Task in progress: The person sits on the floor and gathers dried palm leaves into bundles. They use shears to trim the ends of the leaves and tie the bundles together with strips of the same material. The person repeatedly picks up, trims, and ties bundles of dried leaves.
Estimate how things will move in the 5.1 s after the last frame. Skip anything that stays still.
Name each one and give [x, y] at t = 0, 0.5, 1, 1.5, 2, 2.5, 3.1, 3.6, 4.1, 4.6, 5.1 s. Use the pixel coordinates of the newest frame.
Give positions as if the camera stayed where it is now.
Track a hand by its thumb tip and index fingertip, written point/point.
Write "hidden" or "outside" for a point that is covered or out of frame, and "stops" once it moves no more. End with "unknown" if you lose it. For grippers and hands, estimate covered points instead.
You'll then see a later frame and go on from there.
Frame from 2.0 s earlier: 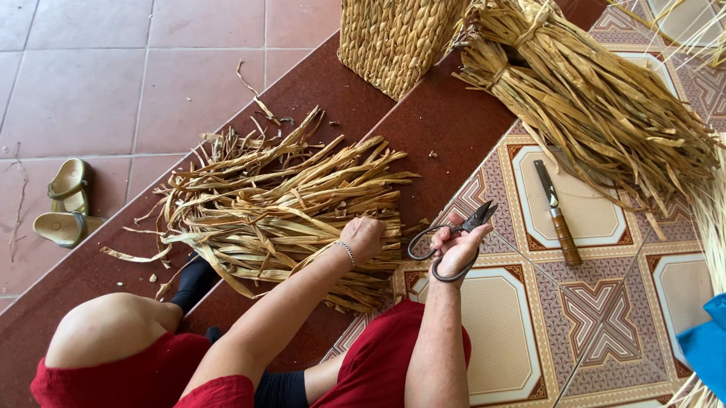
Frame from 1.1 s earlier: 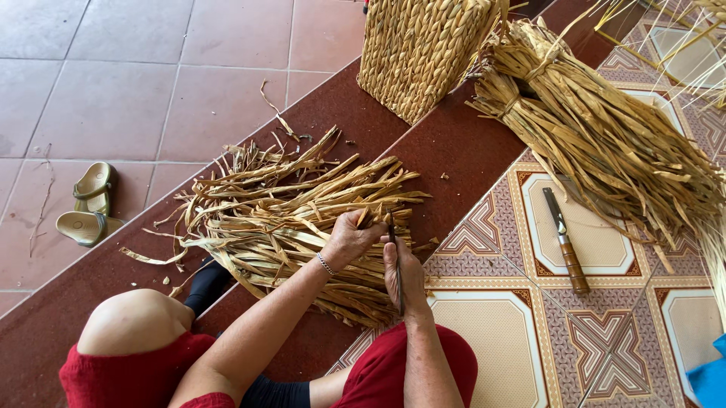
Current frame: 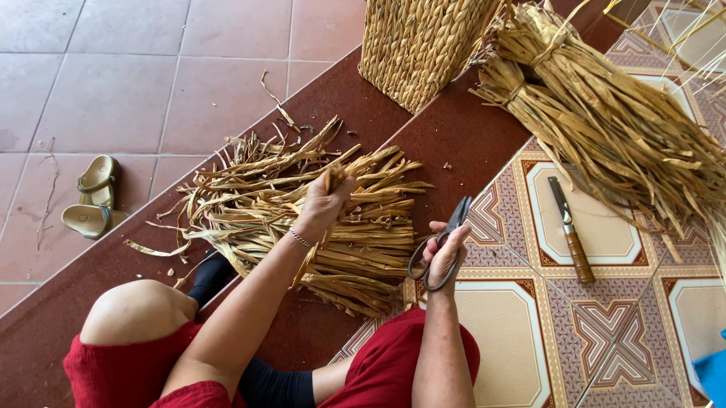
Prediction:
black metal shears: [445, 239] [448, 237] [408, 240] [399, 242] [387, 246] [443, 242] [462, 245] [457, 242] [390, 246] [377, 247] [377, 249]
long bunch of dried leaves: [289, 209] [311, 229] [299, 215] [300, 222] [298, 219] [291, 216] [312, 245] [312, 239] [296, 224] [291, 228] [291, 228]
left hand: [358, 185]/[357, 189] [378, 237]/[377, 235] [375, 214]/[375, 215] [382, 224]/[376, 220] [381, 213]/[380, 217] [362, 196]/[364, 202] [381, 261]/[384, 258] [386, 253]/[385, 250] [370, 214]/[368, 219] [368, 217]/[367, 222] [365, 212]/[366, 218]
right hand: [465, 228]/[430, 228] [472, 227]/[435, 226] [413, 229]/[393, 229] [398, 231]/[387, 231] [387, 237]/[379, 235] [470, 232]/[432, 231] [495, 239]/[452, 231] [483, 230]/[444, 226] [385, 236]/[381, 228] [371, 237]/[373, 233] [375, 243]/[372, 233]

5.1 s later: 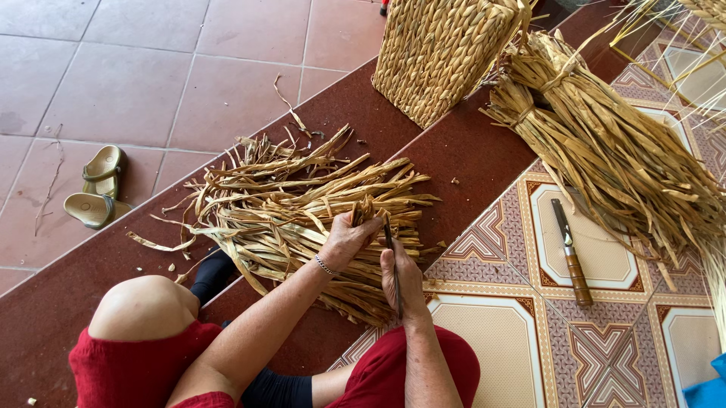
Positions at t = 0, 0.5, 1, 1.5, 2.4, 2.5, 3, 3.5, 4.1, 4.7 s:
black metal shears: [392, 258] [389, 260] [392, 256] [392, 225] [358, 297] [358, 297] [358, 297] [358, 297] [388, 247] [383, 238]
long bunch of dried leaves: [304, 231] [302, 232] [305, 234] [335, 249] [449, 309] [449, 333] [401, 336] [299, 259] [244, 256] [238, 248]
left hand: [380, 220]/[379, 226] [380, 223]/[379, 229] [384, 230]/[382, 235] [427, 273]/[433, 274] [429, 369]/[436, 351] [395, 327]/[417, 328] [369, 256]/[382, 268] [283, 181]/[291, 184] [272, 201]/[268, 207] [264, 208]/[264, 207]
right hand: [389, 251]/[384, 241] [385, 250]/[386, 246] [391, 250]/[386, 244] [398, 249]/[406, 238] [530, 324]/[513, 322] [529, 356]/[511, 355] outside [338, 339]/[330, 321] [391, 277]/[403, 256] [391, 255]/[405, 238]

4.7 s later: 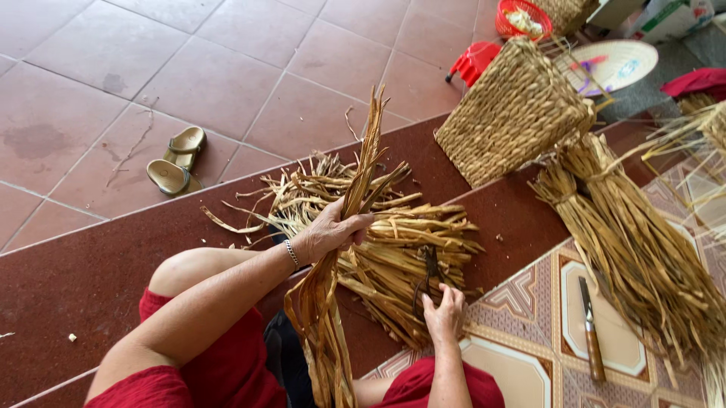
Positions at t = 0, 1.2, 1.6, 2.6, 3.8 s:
black metal shears: [431, 279] [442, 305] [390, 273] [413, 253] [396, 272]
left hand: [368, 220]/[365, 220] [360, 209]/[354, 222] [367, 219]/[365, 229] [369, 240]/[368, 245] [375, 234]/[373, 229]
right hand: [425, 297]/[443, 286] [449, 299]/[434, 276] [388, 268]/[385, 242] [412, 248]/[406, 225] [395, 268]/[383, 245]

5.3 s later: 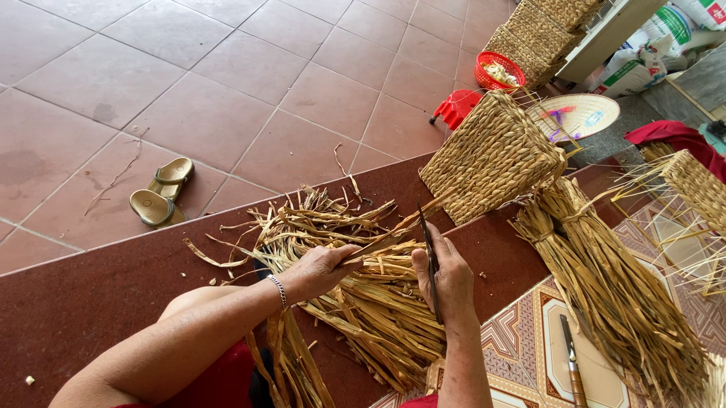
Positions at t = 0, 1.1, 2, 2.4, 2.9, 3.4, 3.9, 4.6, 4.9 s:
black metal shears: [431, 261] [441, 272] [449, 282] [398, 312] [406, 317] stops
long bunch of dried leaves: [318, 278] [318, 274] [303, 264] [309, 255] [348, 257] [481, 273] [560, 406] outside outside
left hand: [361, 263]/[364, 253] [352, 275]/[349, 288] [351, 257]/[358, 239] [340, 214]/[348, 219] [377, 222]/[386, 232] [392, 271]/[405, 226] [375, 267]/[386, 256] [341, 283]/[344, 277] [367, 277]/[366, 269]
right hand: [418, 253]/[432, 225] [440, 261]/[422, 237] [433, 270]/[446, 264] [389, 321]/[406, 305] [327, 288]/[336, 275] [466, 267]/[453, 268] outside outside [459, 374]/[463, 369]

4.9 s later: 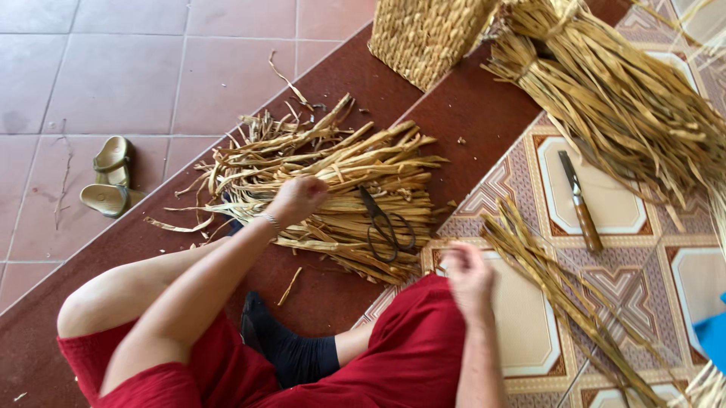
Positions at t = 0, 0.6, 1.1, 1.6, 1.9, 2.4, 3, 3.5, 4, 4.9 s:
black metal shears: [385, 224] [378, 217] [432, 202] [482, 199] [487, 211] [434, 221] [380, 221] [383, 229] [388, 227] [381, 226]
thick handful of dried leaves: [329, 168] [320, 161] [326, 167] [324, 130] [308, 221] [322, 216] hidden hidden hidden hidden
small bunch of dried leaves: hidden hidden hidden hidden hidden hidden [325, 204] [329, 226] [326, 227] [318, 208]
left hand: [328, 198]/[326, 189] [344, 159]/[329, 146] [346, 188]/[331, 164] [335, 146]/[334, 139] [320, 249]/[327, 213] [334, 196]/[327, 198] [344, 196]/[350, 188] [355, 216]/[359, 215] [345, 213]/[349, 217] [341, 199]/[340, 197]
right hand: [453, 256]/[457, 249] [387, 238]/[394, 222] [429, 215]/[428, 203] [485, 201]/[472, 194] [497, 208]/[479, 203] [455, 211]/[425, 202] [385, 211]/[369, 202] [386, 220]/[369, 212] [390, 216]/[375, 218] [381, 215]/[369, 209]

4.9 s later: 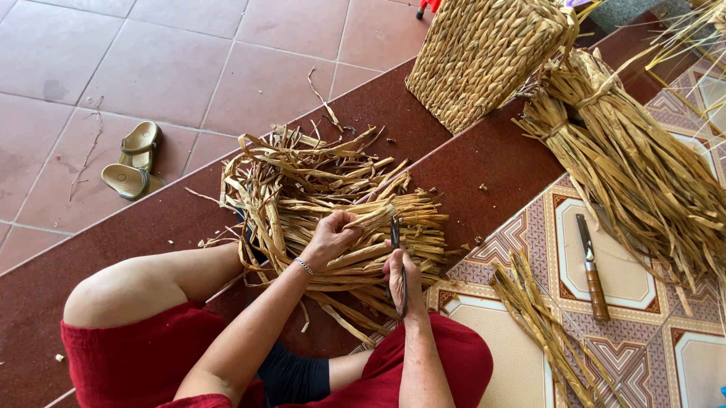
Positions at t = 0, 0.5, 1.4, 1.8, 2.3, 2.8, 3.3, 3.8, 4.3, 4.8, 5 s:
black metal shears: [397, 263] [396, 263] [399, 260] [407, 259] [393, 261] [394, 261] [392, 260] [404, 258] [411, 259] stops
small bunch of dried leaves: [336, 232] [338, 243] [337, 242] [331, 234] [333, 237] [336, 242] [335, 240] [334, 239] [344, 225] [339, 245] [339, 249]
left hand: [360, 227]/[359, 225] [366, 240]/[365, 241] [358, 237]/[359, 240] [355, 236]/[347, 229] [361, 232]/[361, 227] [366, 241]/[367, 234] [365, 236]/[365, 231] [358, 233]/[358, 232] [373, 224]/[367, 215] [368, 247]/[369, 242] [369, 254]/[371, 248]
right hand: [398, 251]/[385, 242] [396, 252]/[386, 238] [402, 249]/[386, 245] [405, 242]/[396, 237] [393, 250]/[381, 240] [393, 248]/[382, 243] [392, 247]/[380, 246] [409, 247]/[388, 246] [416, 243]/[396, 242] [421, 244]/[398, 235] [422, 245]/[403, 236]

